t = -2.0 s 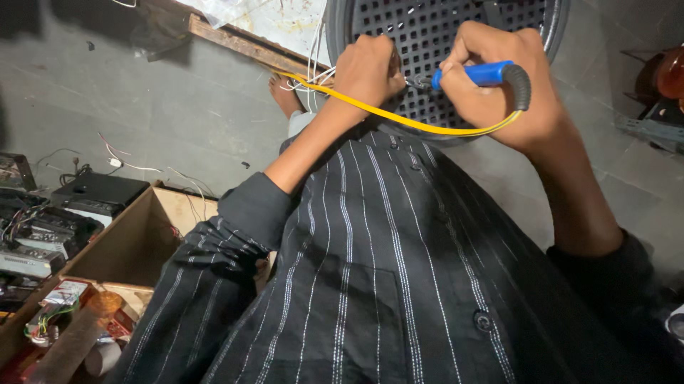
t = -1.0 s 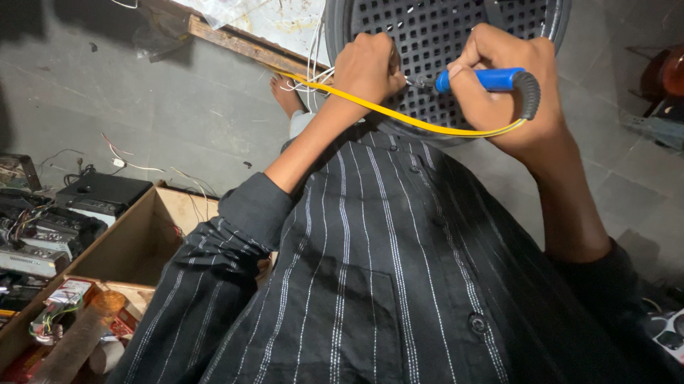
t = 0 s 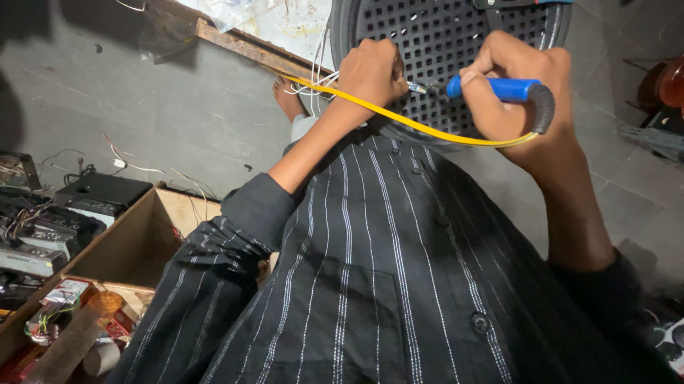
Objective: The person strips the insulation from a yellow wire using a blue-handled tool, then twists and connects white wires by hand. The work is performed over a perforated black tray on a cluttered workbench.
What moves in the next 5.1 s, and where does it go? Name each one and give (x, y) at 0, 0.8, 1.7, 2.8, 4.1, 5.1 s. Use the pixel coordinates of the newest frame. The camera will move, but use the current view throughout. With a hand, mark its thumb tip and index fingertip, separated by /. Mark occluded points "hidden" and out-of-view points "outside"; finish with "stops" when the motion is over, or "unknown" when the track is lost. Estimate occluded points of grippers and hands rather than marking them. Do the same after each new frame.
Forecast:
blue soldering iron with yellow cord: (497, 90) outside outside (511, 100) (480, 81) (471, 70)
left hand: (400, 80)/(394, 77) (398, 64)/(389, 55) (405, 57)/(397, 43) (388, 69)/(382, 66) (390, 70)/(383, 65) (394, 67)/(383, 58)
right hand: (474, 80)/(485, 88) outside outside (490, 84)/(483, 91) (460, 66)/(463, 73) (449, 59)/(455, 66)

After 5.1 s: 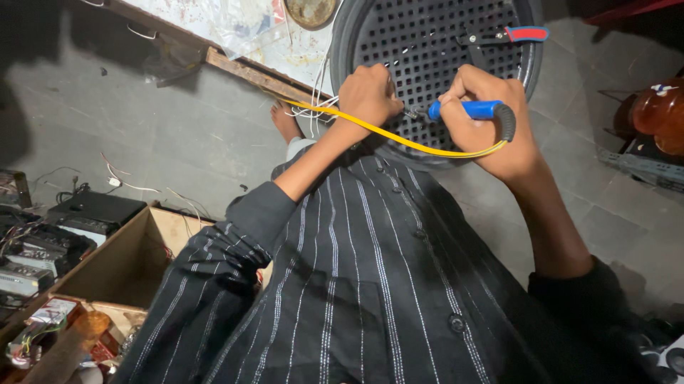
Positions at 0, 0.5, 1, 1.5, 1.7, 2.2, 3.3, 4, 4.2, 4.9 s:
blue soldering iron with yellow cord: (469, 110) (477, 114) (485, 116) (484, 118) (492, 117) (496, 112) (458, 96) (474, 77) (445, 58) (145, 58)
white wires with small connector: (329, 105) (329, 103) (329, 105) (328, 104) (328, 103) (328, 104) (368, 88) (355, 102) (327, 102) (398, 111)
left hand: (395, 99)/(384, 90) (396, 99)/(385, 94) (395, 99)/(386, 94) (398, 102)/(385, 95) (396, 103)/(386, 97) (396, 100)/(387, 95) (399, 88)/(395, 89) (388, 91)/(392, 91) (394, 106)/(383, 89) (238, 201)/(238, 187)
right hand: (449, 100)/(454, 106) (455, 100)/(462, 107) (462, 99)/(466, 106) (463, 101)/(463, 107) (472, 101)/(475, 109) (478, 109)/(476, 93) (434, 91)/(445, 89) (447, 72)/(451, 67) (430, 81)/(407, 59) (144, 71)/(141, 57)

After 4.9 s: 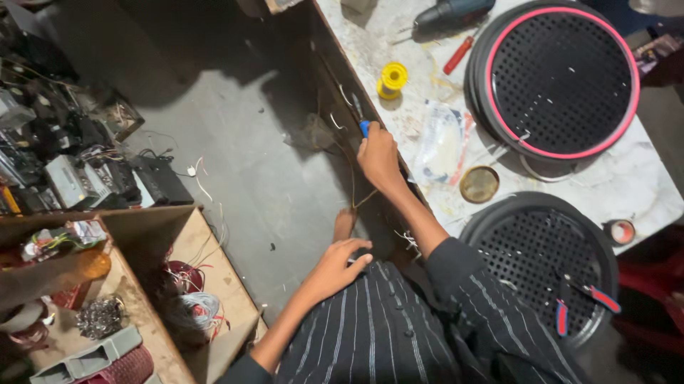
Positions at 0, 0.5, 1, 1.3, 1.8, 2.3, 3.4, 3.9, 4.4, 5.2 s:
blue soldering iron with yellow cord: (367, 131) (352, 112) (391, 111) (391, 111) (391, 111) (391, 111) (391, 111) (391, 111) (391, 111) hidden
roll of black electrical tape: (620, 231) (620, 231) (620, 231) (638, 245) (650, 235) (568, 305) hidden hidden hidden (577, 296)
left hand: (370, 256)/(369, 245) (338, 229)/(339, 223) (405, 216)/(403, 212) (493, 256)/(489, 250) (560, 265)/(558, 259) (577, 298)/(572, 292) outside outside outside (588, 306)/(590, 296)
right hand: (365, 140)/(370, 132) (351, 123)/(350, 115) (445, 196)/(462, 177) (644, 267)/(652, 255) (658, 243)/(669, 246) (594, 335)/(605, 326) outside unknown

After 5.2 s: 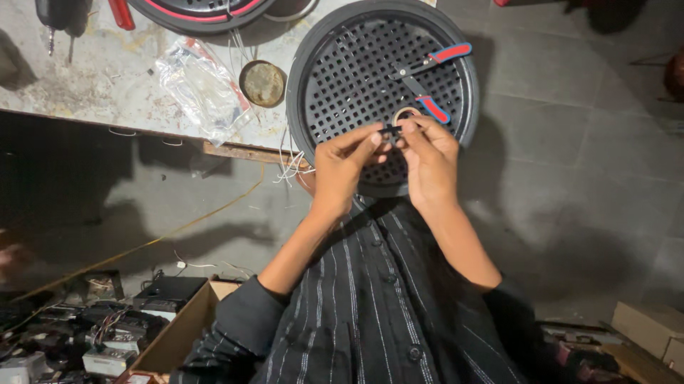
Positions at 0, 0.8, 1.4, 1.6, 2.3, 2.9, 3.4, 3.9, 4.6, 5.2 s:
white wires with small connector: (297, 169) (329, 147) (280, 162) (283, 163) (292, 159) (289, 153) (281, 153) (281, 165) (290, 161) (285, 162)
short strip of black tape: (390, 131) (414, 123) (272, 148) (276, 149) (282, 147) (284, 151) (285, 158) (279, 159) (293, 146) (283, 146)
left hand: (370, 134)/(369, 120) (327, 114)/(330, 111) (264, 162)/(269, 158) (268, 163)/(271, 158) (282, 163)/(277, 154) (280, 158)/(276, 148) (283, 157)/(274, 151) (272, 154)/(279, 157) (287, 150)/(289, 148) (284, 148)/(290, 151)
right hand: (416, 123)/(411, 121) (408, 127)/(410, 118) (276, 153)/(270, 141) (277, 154)/(273, 142) (286, 151)/(286, 146) (283, 140)/(270, 121) (290, 149)/(295, 147) (288, 162)/(272, 152) (293, 135)/(294, 134) (283, 141)/(276, 134)

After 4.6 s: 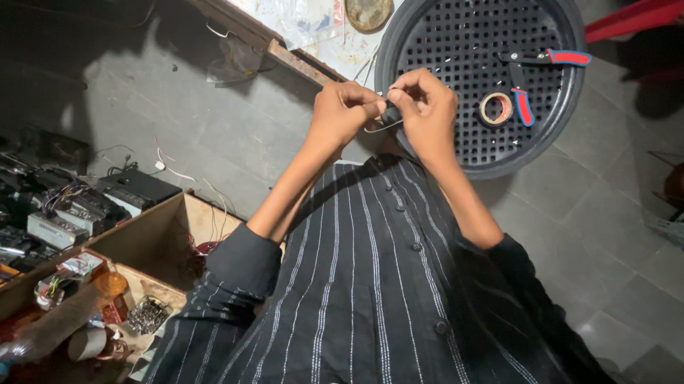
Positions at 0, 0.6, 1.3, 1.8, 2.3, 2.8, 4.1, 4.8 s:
white wires with small connector: (377, 119) (374, 118) (379, 118) (378, 118) (367, 100) (395, 117) (408, 125) (429, 119)
roll of black electrical tape: (495, 109) (495, 109) (495, 109) (495, 109) (495, 109) (495, 109) (495, 109) (506, 126)
left hand: (379, 107)/(380, 106) (375, 104)/(377, 110) (375, 107)/(373, 102) (374, 99)/(377, 105) (391, 123)/(396, 123) (402, 109)/(396, 111) (435, 92)/(419, 84) (437, 61)/(434, 48)
right hand: (394, 95)/(397, 94) (389, 97)/(387, 86) (391, 106)/(392, 104) (390, 112)/(391, 103) (396, 91)/(394, 81) (406, 110)/(412, 110) (439, 93)/(435, 93) (489, 134)/(517, 104)

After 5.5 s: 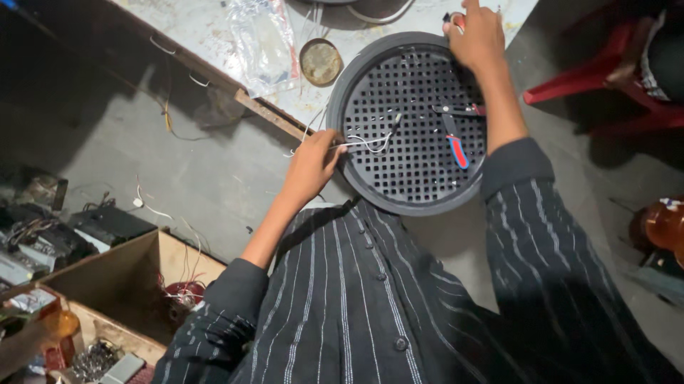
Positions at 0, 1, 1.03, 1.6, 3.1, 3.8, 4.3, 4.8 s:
white wires with small connector: (361, 142) (368, 139) (367, 137) (353, 137) (343, 137) (375, 147) stops
clear plastic bag: (263, 45) (263, 45) (263, 45) (263, 45) (263, 45) (263, 45) (243, 50) (259, 47)
left hand: (344, 149)/(337, 138) (315, 136)/(310, 134) (314, 136)/(307, 133) (409, 140)/(410, 131) (251, 139)/(244, 148) (210, 80)/(207, 80) (257, 60)/(224, 31) (257, 69)/(238, 40)
right hand: (445, 25)/(461, 3) (425, 143)/(424, 135) (425, 143)/(424, 134) (423, 139)/(424, 132) (420, 135)/(419, 131) (440, 148)/(433, 133) (264, 60)/(267, 59) (259, 73)/(275, 61)

